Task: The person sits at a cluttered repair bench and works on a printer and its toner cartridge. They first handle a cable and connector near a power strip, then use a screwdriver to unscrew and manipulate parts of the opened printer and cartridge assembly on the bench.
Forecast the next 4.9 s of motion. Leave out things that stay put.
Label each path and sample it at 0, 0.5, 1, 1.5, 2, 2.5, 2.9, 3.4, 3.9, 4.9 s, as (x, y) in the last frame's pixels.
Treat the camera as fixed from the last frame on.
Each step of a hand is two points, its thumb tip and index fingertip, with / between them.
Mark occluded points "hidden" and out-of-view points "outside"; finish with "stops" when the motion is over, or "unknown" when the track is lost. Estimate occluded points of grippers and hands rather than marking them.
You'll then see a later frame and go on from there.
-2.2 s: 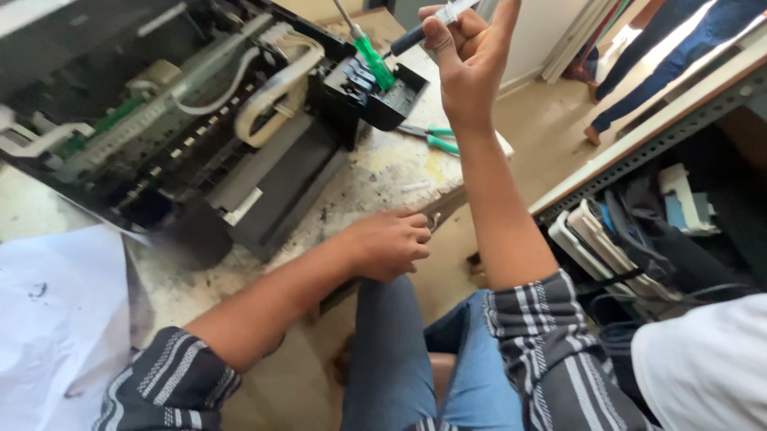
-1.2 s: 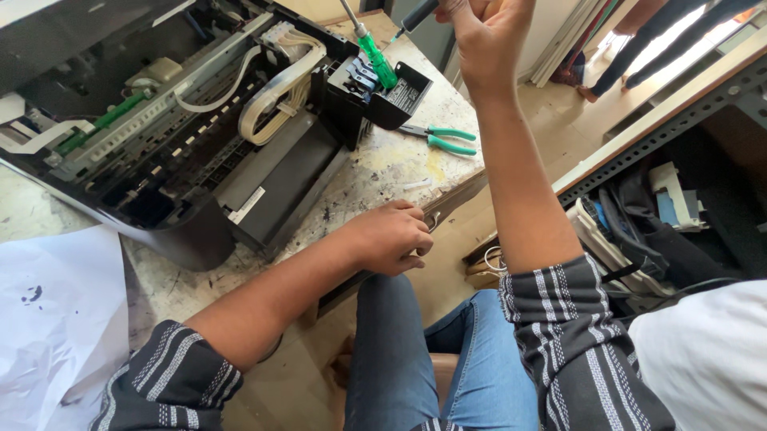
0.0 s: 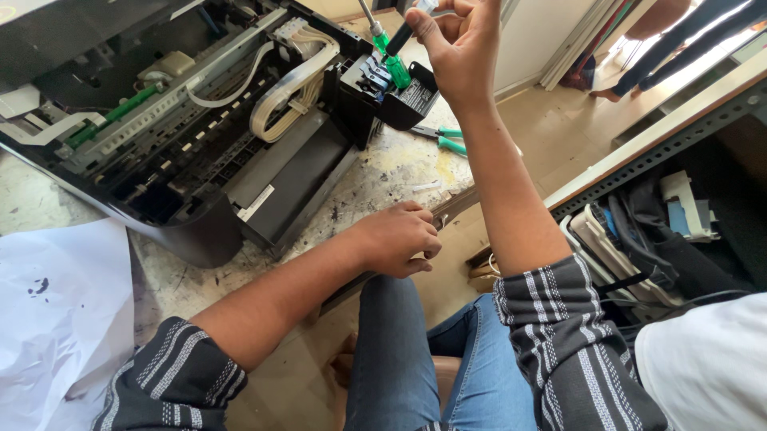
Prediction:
right hand: (415, 13)/outside (413, 15)/outside (411, 17)/outside (415, 7)/outside (414, 5)/outside (413, 6)/outside (411, 6)/outside (414, 3)/outside outside outside

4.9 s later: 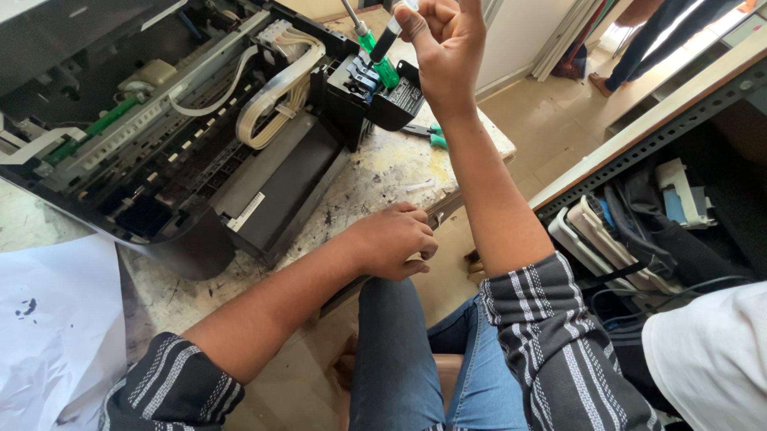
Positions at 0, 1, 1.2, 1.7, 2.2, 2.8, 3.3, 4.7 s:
plastic syringe: (397, 24) outside outside outside outside outside stops
green-hubbed syringe needle: (369, 66) (370, 54) (370, 51) (374, 38) (371, 34) stops
left hand: (421, 272)/(418, 261) (425, 265)/(420, 254) (438, 234)/(435, 224) (441, 227)/(434, 219) (440, 224)/(432, 216) stops
right hand: (402, 10)/outside (411, 8)/outside (407, 16)/outside outside outside outside outside outside

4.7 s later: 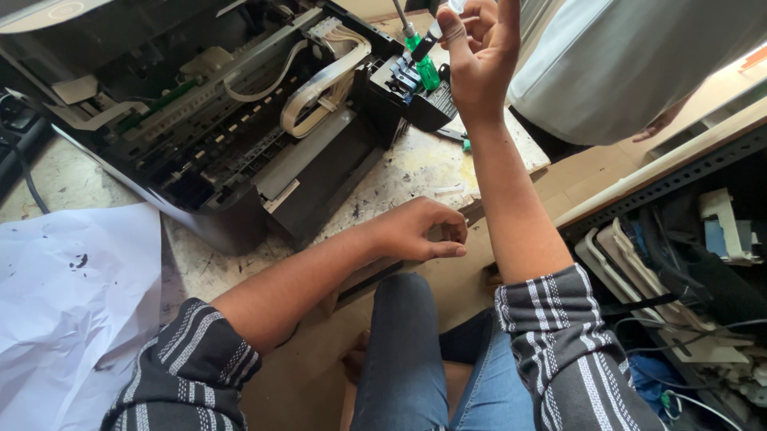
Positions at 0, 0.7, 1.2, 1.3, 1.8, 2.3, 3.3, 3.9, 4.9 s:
right hand: (443, 15)/outside (446, 14)/outside (449, 15)/outside (449, 13)/outside (446, 12)/outside (444, 13)/outside (447, 11)/outside (449, 7)/outside (449, 7)/(459, 5)

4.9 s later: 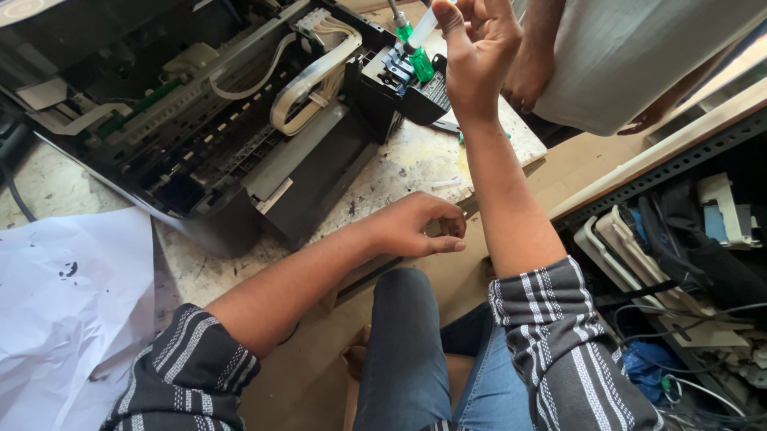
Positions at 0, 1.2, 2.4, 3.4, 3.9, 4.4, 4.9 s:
plastic syringe: (428, 24) (418, 35) (431, 34) (517, 50) (487, 119) (480, 120) (462, 131)
green-hubbed syringe needle: (401, 57) (395, 61) (408, 61) (490, 47) (464, 137) (452, 132) (434, 149)
left hand: (460, 248)/(456, 238) (457, 248)/(452, 239) (461, 250)/(456, 240) (464, 249)/(459, 239) (485, 236)/(479, 229) (496, 243)/(492, 232) (453, 269)/(460, 260)
right hand: (438, 1)/outside (442, 8)/(449, 21) (452, 18)/(460, 16) (543, 53)/(540, 39) (511, 107)/(507, 94) (502, 111)/(500, 102) (484, 118)/(483, 105)

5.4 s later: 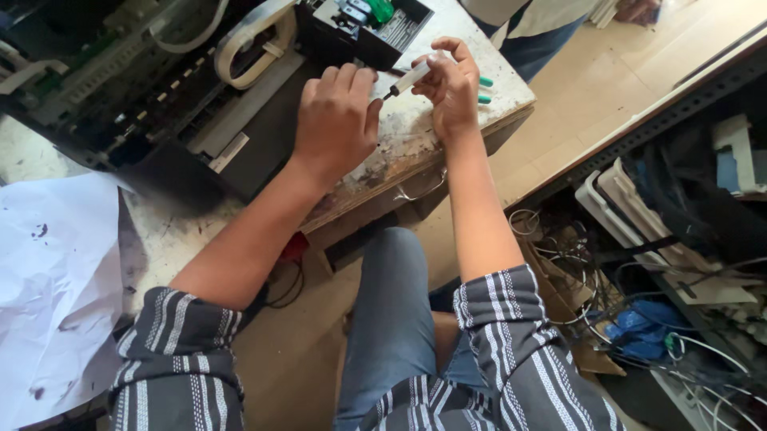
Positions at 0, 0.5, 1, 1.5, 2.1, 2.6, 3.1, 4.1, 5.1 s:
plastic syringe: (416, 74) (448, 65) (94, 281) outside outside outside outside outside (137, 297)
ink-stained white paper sheet: (56, 293) (56, 293) (56, 293) (4, 279) (25, 260) (34, 254) (40, 251) (20, 269) (46, 271)
green-hubbed syringe needle: (386, 97) (264, 169) (58, 291) outside outside outside outside (37, 307) (37, 307)
left hand: (377, 105)/(376, 82) (364, 248)/(368, 238) (58, 426)/(67, 417) outside outside outside outside outside outside
right hand: (436, 58)/(438, 42) (465, 52)/(472, 36) (130, 280)/(158, 263) (11, 305)/(0, 282) outside (8, 306)/(3, 298) (6, 322)/outside outside/(0, 229) (155, 309)/(148, 281)

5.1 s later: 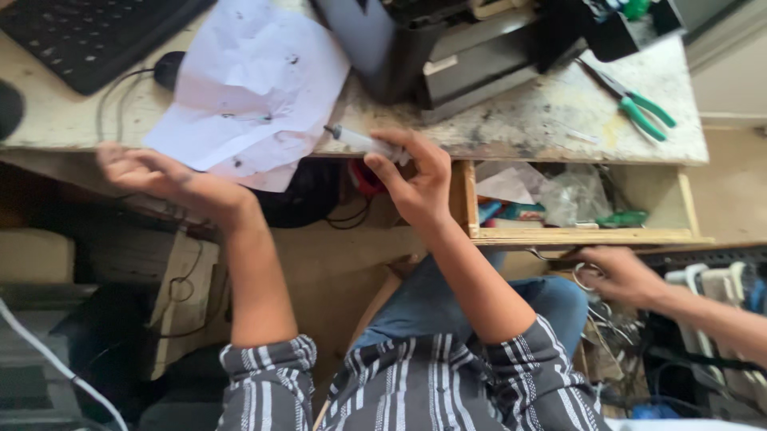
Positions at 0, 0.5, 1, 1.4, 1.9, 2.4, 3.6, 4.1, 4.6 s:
plastic syringe: (366, 142) (484, 150) (494, 140) (477, 145) (474, 144) (469, 146) (577, 177) (747, 365) outside
left hand: (137, 162)/(109, 139) (400, 179)/(380, 154) (441, 187)/(441, 155) (447, 181)/(441, 152) (444, 177)/(438, 152) (440, 177)/(436, 154) (443, 181)/(439, 152) (560, 287)/(562, 289) (694, 423)/(708, 426)
right hand: (369, 157)/(379, 136) (490, 168)/(481, 160) (506, 155)/(480, 162) (490, 157)/(467, 162) (486, 158)/(466, 159) (478, 166)/(474, 158) (574, 184)/(579, 166) (735, 367)/(732, 357) outside

